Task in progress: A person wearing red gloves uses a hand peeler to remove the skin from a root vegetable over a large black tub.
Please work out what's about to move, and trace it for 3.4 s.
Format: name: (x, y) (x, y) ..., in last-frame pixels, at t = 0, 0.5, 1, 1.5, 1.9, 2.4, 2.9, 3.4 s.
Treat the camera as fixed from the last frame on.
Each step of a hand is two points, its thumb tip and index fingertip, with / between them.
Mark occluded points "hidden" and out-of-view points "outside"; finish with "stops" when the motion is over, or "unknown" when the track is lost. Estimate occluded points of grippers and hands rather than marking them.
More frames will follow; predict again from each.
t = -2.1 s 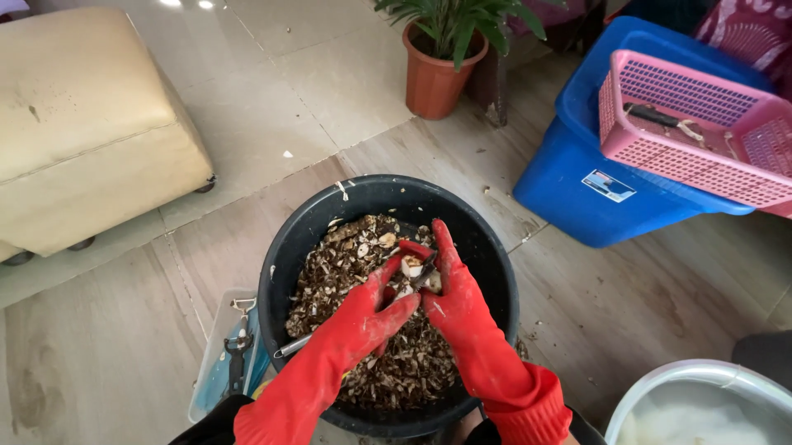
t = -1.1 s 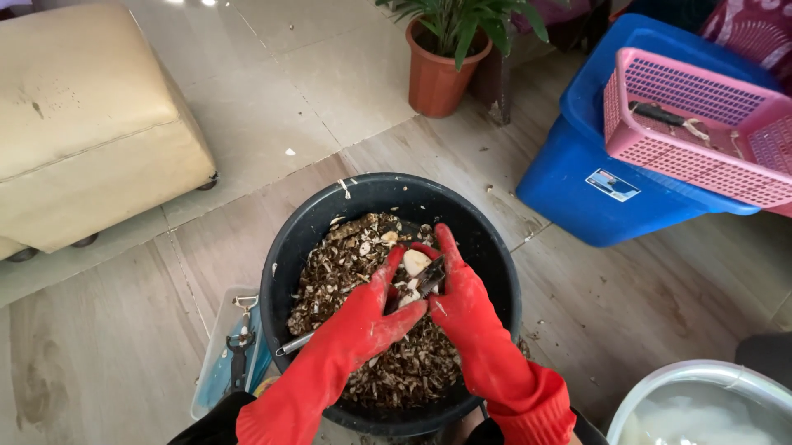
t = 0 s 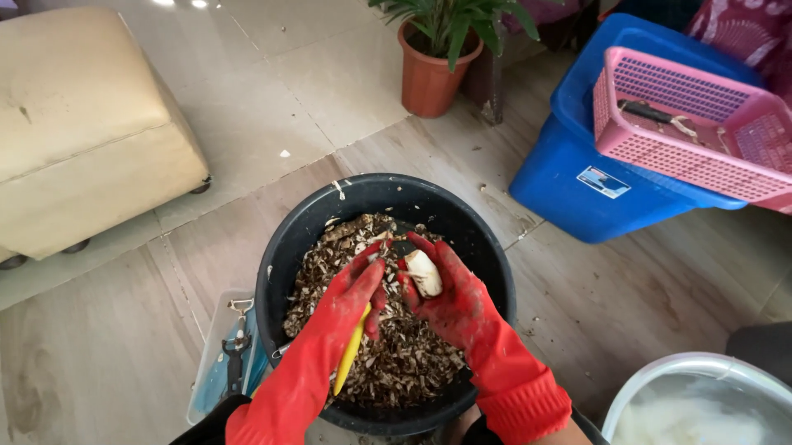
small peeled white root piece: (423, 272) (425, 270) (423, 269) (419, 280) (419, 276) (418, 277) (415, 273) (405, 279)
yellow-handled knife: (369, 305) (374, 326) (394, 282) (405, 284) (405, 282) (408, 294) (364, 269) (368, 260)
left hand: (381, 264)/(392, 242) (401, 283)/(401, 255) (386, 289)/(386, 277) (401, 291)/(393, 281) (396, 288)/(383, 277) (403, 298)/(397, 291) (358, 292)/(354, 267) (381, 286)/(376, 280)
right hand: (421, 266)/(415, 237) (430, 254)/(408, 244) (432, 248)/(416, 238) (426, 254)/(410, 235) (428, 256)/(415, 244) (427, 259)/(414, 255) (394, 293)/(404, 250) (385, 293)/(393, 259)

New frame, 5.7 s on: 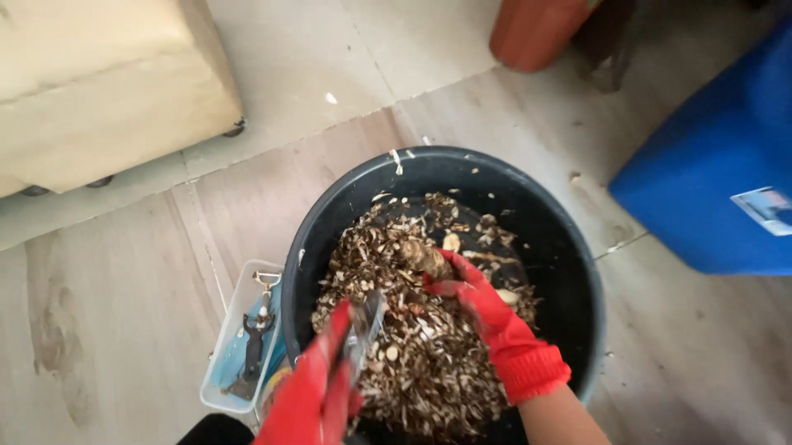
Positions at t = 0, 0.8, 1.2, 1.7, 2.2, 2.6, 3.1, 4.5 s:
long brown root vegetable: (426, 258) (403, 269) (399, 261) (425, 274) (421, 292) (420, 270) (411, 282) (404, 272)
yellow-handled knife: hidden (360, 257) (359, 251) (373, 237) (390, 258) (425, 318) (404, 271) (394, 261)
right hand: (432, 286)/(431, 251) (410, 301)/(403, 255) (403, 299)/(401, 256) (437, 259)/(408, 282) (420, 266)/(406, 284) (431, 262)/(413, 276) (417, 268)/(408, 282) (413, 262)/(403, 261)

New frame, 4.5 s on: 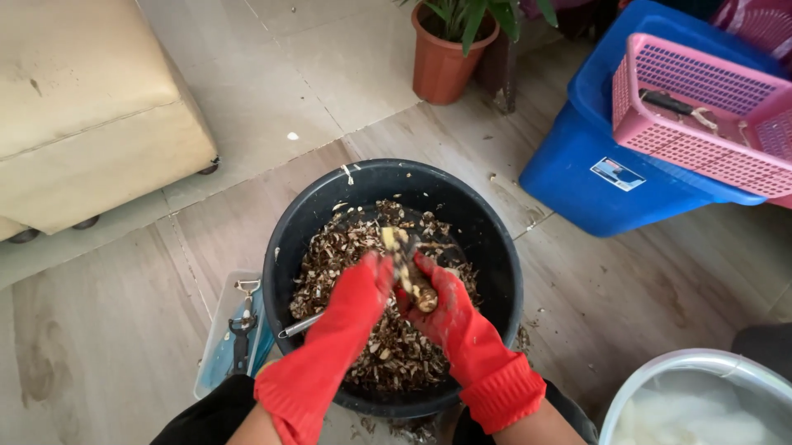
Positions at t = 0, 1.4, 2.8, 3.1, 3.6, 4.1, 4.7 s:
long brown root vegetable: (408, 268) (410, 275) (410, 258) (407, 266) (409, 258) stops
yellow-handled knife: (398, 257) (382, 248) (425, 300) (402, 256) (409, 265) (400, 258) (392, 252)
left hand: (378, 265)/(394, 278) (380, 251)/(378, 262) (413, 293)/(415, 296) (399, 256)/(386, 262) (394, 262)/(386, 264) (392, 258)/(390, 267) (388, 248)/(378, 253)
right hand: (417, 258)/(407, 258) (412, 268)/(406, 257) (426, 242)/(418, 247) (417, 252)/(409, 256) (427, 249)/(418, 251) (424, 243)/(412, 246) (421, 244)/(410, 243)

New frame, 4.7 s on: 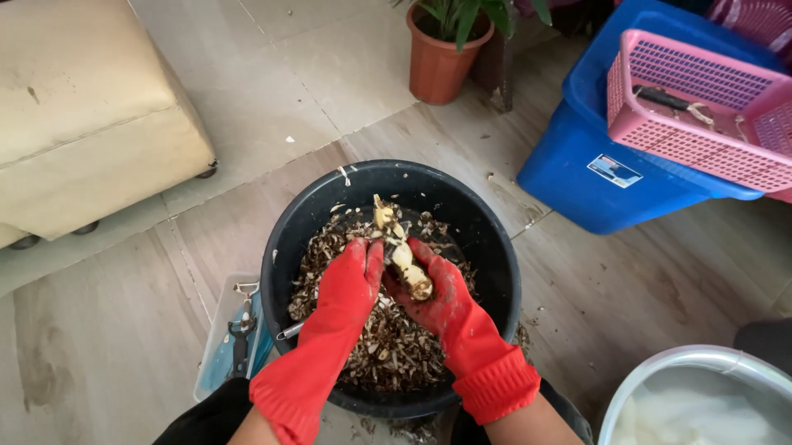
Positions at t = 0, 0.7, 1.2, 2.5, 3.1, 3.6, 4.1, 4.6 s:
long brown root vegetable: (402, 251) (409, 239) (411, 246) (412, 268) (421, 249) (422, 253) (418, 250) (407, 254)
yellow-handled knife: (386, 251) (401, 274) (399, 276) (384, 231) (421, 283) (414, 280) (414, 276) (412, 263)
left hand: (381, 247)/(372, 252) (433, 291)/(401, 265) (430, 285)/(400, 266) (378, 238)/(373, 255) (399, 283)/(410, 307) (400, 278)/(387, 280) (402, 280)/(400, 285) (406, 269)/(394, 276)
right hand: (415, 243)/(404, 242) (418, 232)/(401, 236) (413, 238)/(403, 233) (412, 251)/(406, 262) (425, 243)/(415, 252) (427, 250)/(418, 254) (422, 242)/(414, 250) (416, 246)/(410, 251)

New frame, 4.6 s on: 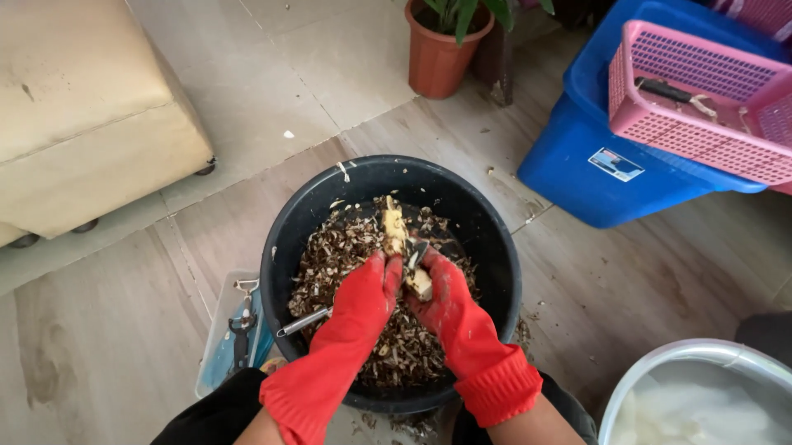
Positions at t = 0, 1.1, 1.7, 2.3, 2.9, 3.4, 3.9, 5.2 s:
long brown root vegetable: (406, 251) (401, 257) (404, 251) (409, 251) (411, 244) (411, 245) (413, 245) (415, 265)
yellow-handled knife: (411, 261) (383, 241) (391, 246) (405, 262) (409, 266) (405, 263) (411, 260) (354, 360)
silver metal peeler: (308, 320) (308, 320) (308, 320) (308, 320) (308, 320) (308, 320) (308, 320) (325, 280)
left hand: (404, 267)/(393, 274) (379, 245)/(371, 248) (398, 259)/(388, 263) (398, 268)/(389, 271) (411, 273)/(397, 282) (392, 267)/(386, 272) (399, 263)/(389, 271) (328, 306)/(325, 294)
right hand: (415, 243)/(409, 248) (407, 243)/(398, 254) (410, 250)/(403, 247) (414, 242)/(404, 254) (418, 237)/(405, 243) (426, 240)/(414, 249) (425, 234)/(410, 244) (409, 281)/(408, 260)

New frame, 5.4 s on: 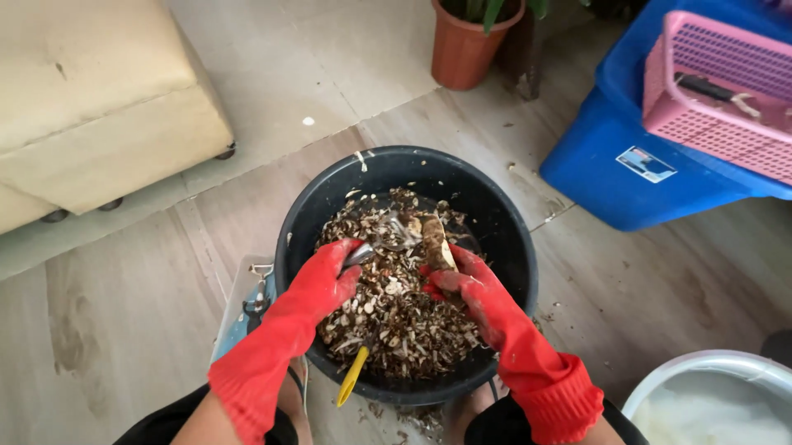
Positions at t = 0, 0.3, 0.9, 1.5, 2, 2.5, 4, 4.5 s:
long brown root vegetable: (438, 252) (447, 246) (427, 274) (446, 265) (464, 229) (466, 220) (456, 217) (459, 206)
silver metal peeler: (366, 251) (383, 253) (400, 244) (394, 241) (407, 251) (402, 248) (405, 282) (412, 280)
left hand: (358, 271)/(361, 245) (375, 272)/(380, 240) (394, 224)/(365, 256) (391, 220)/(368, 249) (396, 229)/(402, 258) (397, 228)/(371, 249) (407, 257)/(426, 298) (414, 250)/(436, 260)
right hand: (431, 277)/(433, 247) (444, 286)/(443, 237) (419, 308)/(412, 279) (434, 298)/(435, 275) (443, 244)/(444, 229) (429, 255)/(451, 221) (449, 262)/(449, 225) (450, 255)/(454, 215)

